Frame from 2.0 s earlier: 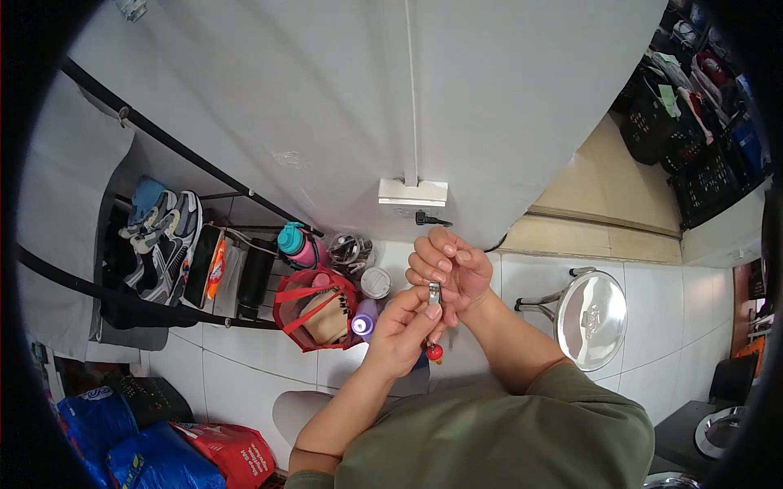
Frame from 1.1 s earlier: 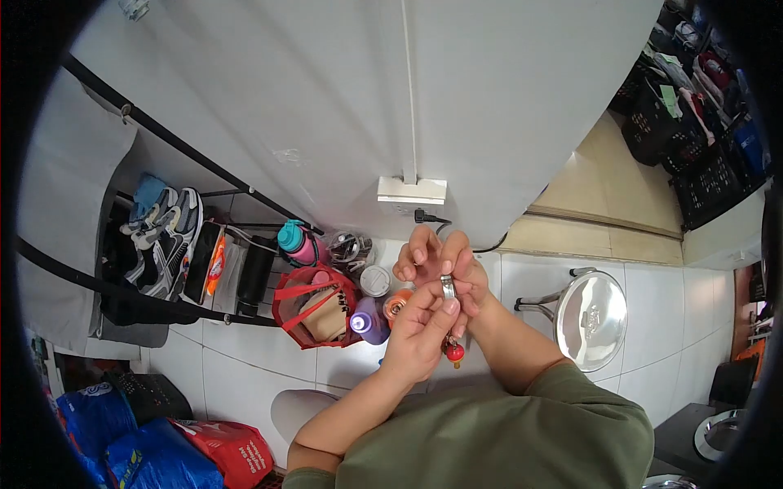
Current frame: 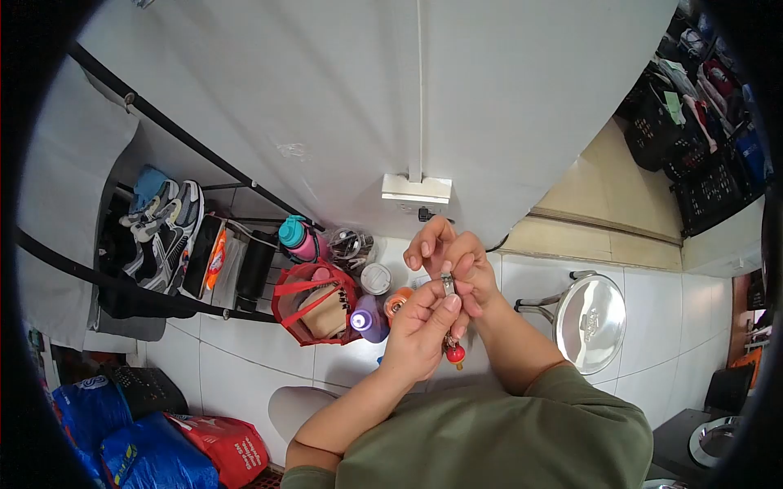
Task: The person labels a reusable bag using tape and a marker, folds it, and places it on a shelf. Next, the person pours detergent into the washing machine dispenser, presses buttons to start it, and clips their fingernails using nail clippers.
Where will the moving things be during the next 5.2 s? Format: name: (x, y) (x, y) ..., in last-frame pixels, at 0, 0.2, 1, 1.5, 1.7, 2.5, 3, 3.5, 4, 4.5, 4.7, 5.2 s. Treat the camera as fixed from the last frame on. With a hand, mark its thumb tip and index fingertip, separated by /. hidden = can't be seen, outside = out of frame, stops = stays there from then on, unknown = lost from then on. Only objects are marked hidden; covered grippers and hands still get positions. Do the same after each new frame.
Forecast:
right hand: (471, 269)/(449, 271) (469, 269)/(449, 271) (476, 260)/(450, 270) (478, 260)/(450, 274) (479, 257)/(454, 275) (480, 258)/(456, 278) (478, 258)/(454, 277) (472, 251)/(452, 273) (471, 252)/(450, 276) (471, 254)/(453, 278) stops

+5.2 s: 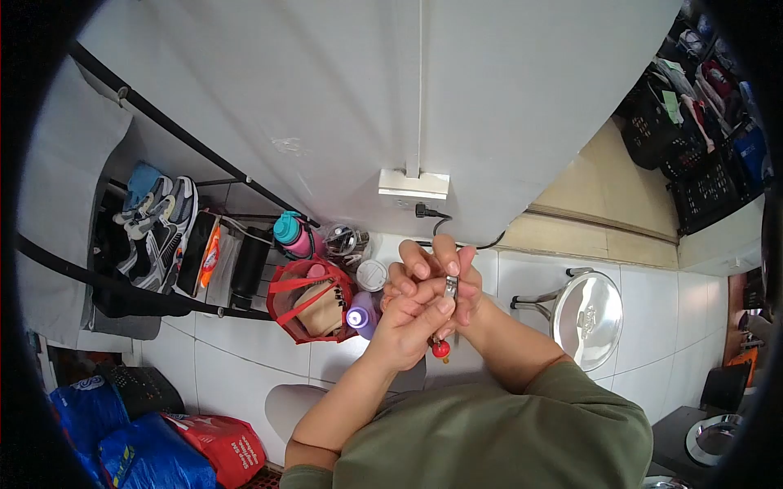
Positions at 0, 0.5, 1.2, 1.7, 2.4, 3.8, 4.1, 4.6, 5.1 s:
left hand: (448, 299)/(473, 290) (447, 299)/(471, 295) (449, 298)/(466, 284) stops
right hand: (473, 256)/(455, 277) (469, 247)/(452, 277) (470, 285)/(451, 268) (465, 279)/(450, 267) (459, 279)/(443, 262) (462, 266)/(440, 267) stops

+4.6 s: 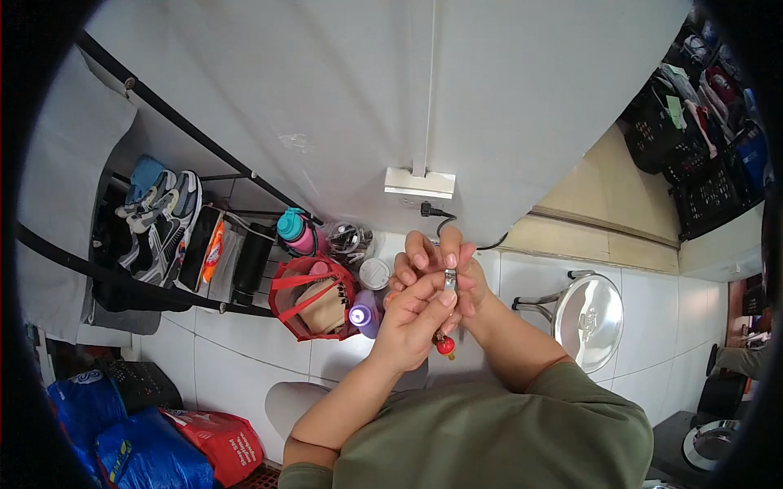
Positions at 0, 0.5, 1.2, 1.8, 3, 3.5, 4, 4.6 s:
left hand: (449, 294)/(469, 284) (448, 292)/(468, 282) (447, 292)/(466, 284) (447, 308)/(466, 301) (448, 305)/(466, 294) (453, 300)/(467, 288) stops
right hand: (472, 256)/(452, 268) (475, 261)/(450, 267) (464, 278)/(451, 265) (468, 235)/(455, 245) (461, 257)/(456, 260) (473, 267)/(451, 271) (472, 267)/(447, 273) (463, 270)/(443, 269)

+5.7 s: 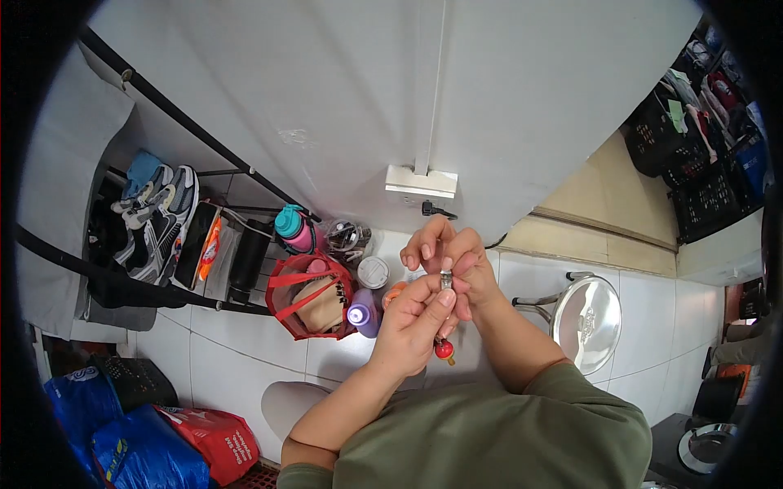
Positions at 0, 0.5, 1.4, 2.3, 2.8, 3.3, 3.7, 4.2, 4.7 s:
right hand: (472, 269)/(447, 268) (470, 262)/(444, 265) (466, 286)/(454, 267) (484, 260)/(456, 276) (480, 258)/(457, 274) (481, 255)/(457, 277) (480, 255)/(457, 276) (483, 259)/(457, 276) (475, 276)/(456, 277)

